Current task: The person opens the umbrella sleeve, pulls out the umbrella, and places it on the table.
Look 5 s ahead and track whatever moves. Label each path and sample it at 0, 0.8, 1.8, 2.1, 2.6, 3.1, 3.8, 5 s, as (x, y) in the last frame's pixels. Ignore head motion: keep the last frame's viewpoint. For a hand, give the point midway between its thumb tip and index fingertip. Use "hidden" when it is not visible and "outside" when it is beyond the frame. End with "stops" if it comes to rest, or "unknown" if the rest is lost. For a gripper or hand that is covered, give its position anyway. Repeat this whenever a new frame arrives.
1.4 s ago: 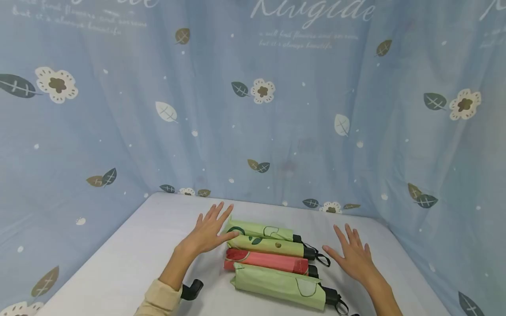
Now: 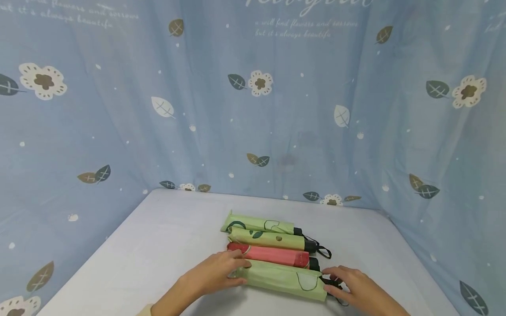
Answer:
light green umbrella sleeve: (281, 279) (281, 280) (279, 280) (277, 279) (274, 273) (275, 268) (271, 267) (271, 269)
black and pink folded umbrella: (332, 288) (333, 286) (331, 285) (328, 283) (326, 276) (328, 270) (327, 269) (325, 275)
left hand: (246, 280) (248, 280) (247, 283) (247, 284) (239, 275) (242, 268) stops
right hand: (323, 286) (325, 293) (322, 291) (319, 288) (317, 277) (323, 268) (324, 269) (317, 279)

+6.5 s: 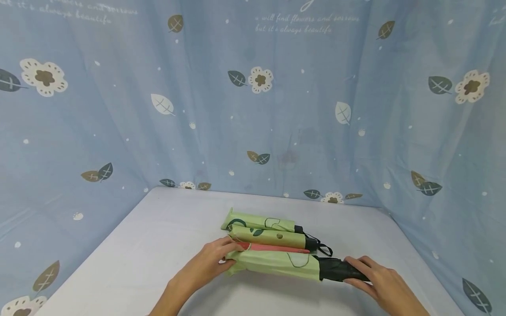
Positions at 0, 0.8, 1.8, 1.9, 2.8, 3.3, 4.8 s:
light green umbrella sleeve: (274, 263) (269, 262) (264, 269) (264, 269) (266, 271) (265, 282) (265, 282)
black and pink folded umbrella: (338, 269) (344, 270) (359, 282) (361, 283) (363, 285) stops
right hand: (344, 275) (364, 276) (392, 289) (395, 289) (398, 300) (393, 278) (316, 264)

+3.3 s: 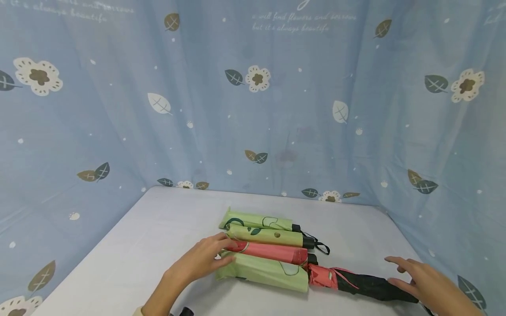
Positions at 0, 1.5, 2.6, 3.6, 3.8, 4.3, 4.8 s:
black and yellow folded umbrella: (312, 259) (311, 258) (311, 258) (312, 253) (314, 250) (315, 248) (317, 246)
left hand: (234, 259) (238, 251) (237, 258) (236, 252) (236, 250) (236, 246) (239, 241)
right hand: (389, 276) (313, 263) (307, 263) (307, 258) (307, 255) (307, 251) (309, 250)

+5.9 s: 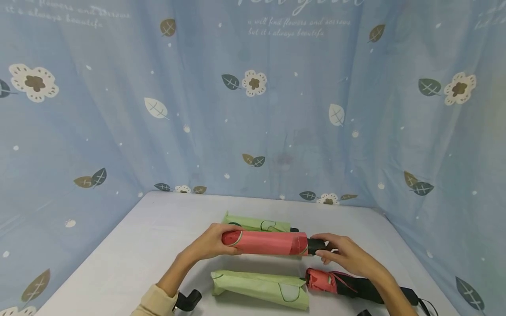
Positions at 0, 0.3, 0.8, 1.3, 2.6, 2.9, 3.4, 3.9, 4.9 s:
black and yellow folded umbrella: (316, 246) (319, 247) (319, 248) (319, 246) (324, 244) (325, 244) (328, 247) (329, 248) (350, 255)
left hand: (243, 246) (245, 246) (241, 246) (243, 245) (245, 242) (243, 241) (239, 244) (235, 246) (232, 248)
right hand: (314, 248) (310, 252) (314, 252) (309, 249) (317, 246) (324, 248) (330, 250) (339, 252) (370, 262)

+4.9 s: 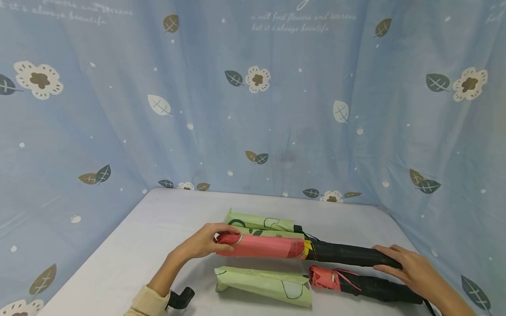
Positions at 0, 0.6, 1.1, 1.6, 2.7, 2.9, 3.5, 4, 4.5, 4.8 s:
red watermelon-print umbrella sleeve: (261, 247) (257, 256) stops
black and yellow folded umbrella: (353, 255) (356, 262) (356, 266) (348, 269) stops
left hand: (235, 245) (232, 253) (228, 250) (225, 244) (243, 236) (243, 238) (244, 238) (245, 240) (242, 234) (244, 228)
right hand: (374, 261) (384, 268) (385, 274) (384, 269) (313, 244) (309, 246) (308, 246) (308, 248) (308, 243) (311, 238)

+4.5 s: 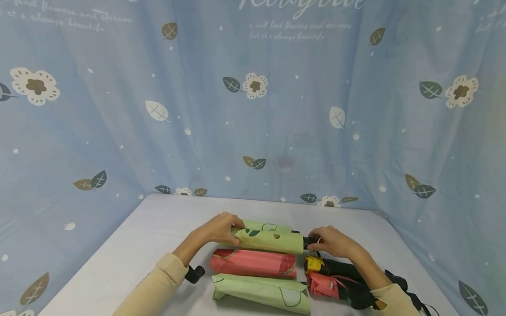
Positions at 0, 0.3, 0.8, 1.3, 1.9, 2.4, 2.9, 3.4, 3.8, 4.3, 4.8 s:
green avocado-print umbrella sleeve: (266, 240) (269, 234) (271, 234) (270, 236) (267, 236) (269, 236) (270, 233) (268, 231) (269, 232) (269, 230) (264, 230)
black folded umbrella: (309, 243) (313, 240) (317, 238) (316, 240) (316, 240) (318, 240) (320, 236) (319, 233) (317, 237) (319, 232) (320, 231)
left hand: (240, 239) (242, 233) (248, 233) (247, 238) (245, 237) (246, 236) (248, 232) (245, 229) (246, 231) (245, 231) (241, 229)
right hand: (306, 248) (310, 243) (312, 241) (312, 246) (315, 246) (318, 245) (313, 239) (312, 237) (309, 240) (315, 237) (324, 235)

